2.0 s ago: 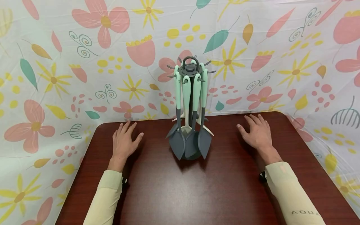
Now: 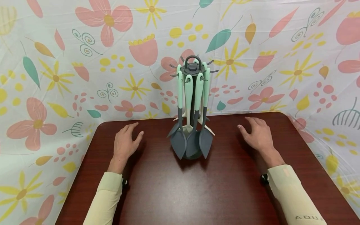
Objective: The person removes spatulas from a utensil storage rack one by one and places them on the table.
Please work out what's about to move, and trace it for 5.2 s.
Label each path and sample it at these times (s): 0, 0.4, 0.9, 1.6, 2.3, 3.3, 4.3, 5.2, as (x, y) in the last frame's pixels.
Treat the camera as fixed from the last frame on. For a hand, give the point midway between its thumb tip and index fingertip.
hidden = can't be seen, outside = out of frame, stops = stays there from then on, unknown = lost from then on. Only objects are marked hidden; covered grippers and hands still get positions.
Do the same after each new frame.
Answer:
left hand: (146, 128) (148, 127) (151, 125) (155, 124) (161, 123) (174, 119) (183, 116) (185, 114)
right hand: (249, 121) (247, 120) (245, 117) (241, 115) (237, 112) (225, 111) (216, 111) (213, 112)

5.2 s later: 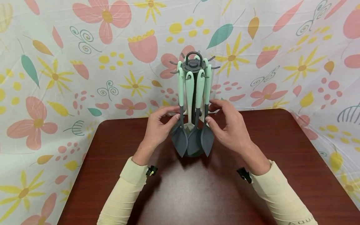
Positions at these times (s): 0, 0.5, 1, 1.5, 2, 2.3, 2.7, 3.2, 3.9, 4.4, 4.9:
dark gray spatula with mint handle: (206, 112) (207, 112) (207, 112) (207, 112) (207, 112) (207, 112) (208, 111) (209, 110) (211, 110) (213, 112) (214, 114)
left hand: (186, 112) (188, 112) (192, 112) (195, 109) stops

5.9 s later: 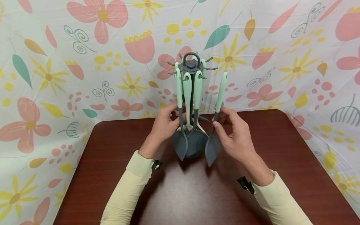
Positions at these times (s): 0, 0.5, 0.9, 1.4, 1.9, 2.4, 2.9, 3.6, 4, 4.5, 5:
dark gray spatula with mint handle: (216, 119) (218, 120) (221, 120) (225, 123) (226, 126) (227, 129) (227, 133) (227, 136) (227, 140) (226, 144) (226, 145)
right hand: (221, 117) (224, 119) (226, 119) (230, 121) (232, 123) (232, 127) (233, 129) (233, 131) (232, 135) (231, 138) (231, 139)

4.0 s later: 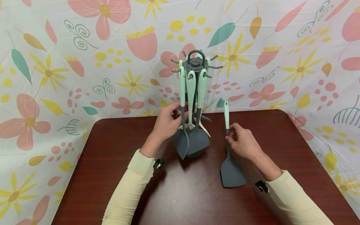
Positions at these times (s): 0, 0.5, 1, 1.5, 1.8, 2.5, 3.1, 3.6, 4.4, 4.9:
dark gray spatula with mint handle: (228, 139) (228, 144) (228, 145) (227, 146) stops
right hand: (234, 135) (233, 138) (232, 139) (232, 140) (232, 140) (231, 142) (230, 142) (230, 142) (230, 132) (226, 127)

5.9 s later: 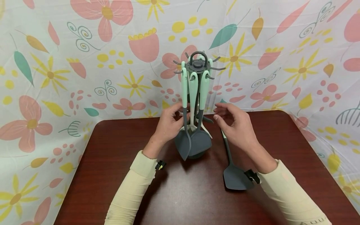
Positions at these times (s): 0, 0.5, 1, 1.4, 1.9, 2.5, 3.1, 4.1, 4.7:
cream spatula with mint handle: (205, 100) (205, 100) (205, 100) (205, 100) (205, 100) (208, 99) (209, 99) (212, 98) (214, 98)
right hand: (221, 110) (215, 105) (211, 104) (209, 105) (209, 106) (211, 106) (212, 106) (214, 105) (215, 105)

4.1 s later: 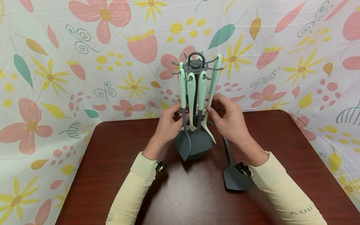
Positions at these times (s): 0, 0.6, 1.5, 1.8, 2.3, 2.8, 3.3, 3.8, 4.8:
cream spatula with mint handle: (210, 99) (212, 98) (218, 104) (220, 106) (224, 108) (227, 110) (230, 112) (231, 117) (234, 127)
right hand: (213, 105) (214, 105) (220, 111) (222, 112) (225, 113) (229, 115) (233, 118) (235, 120) (239, 128)

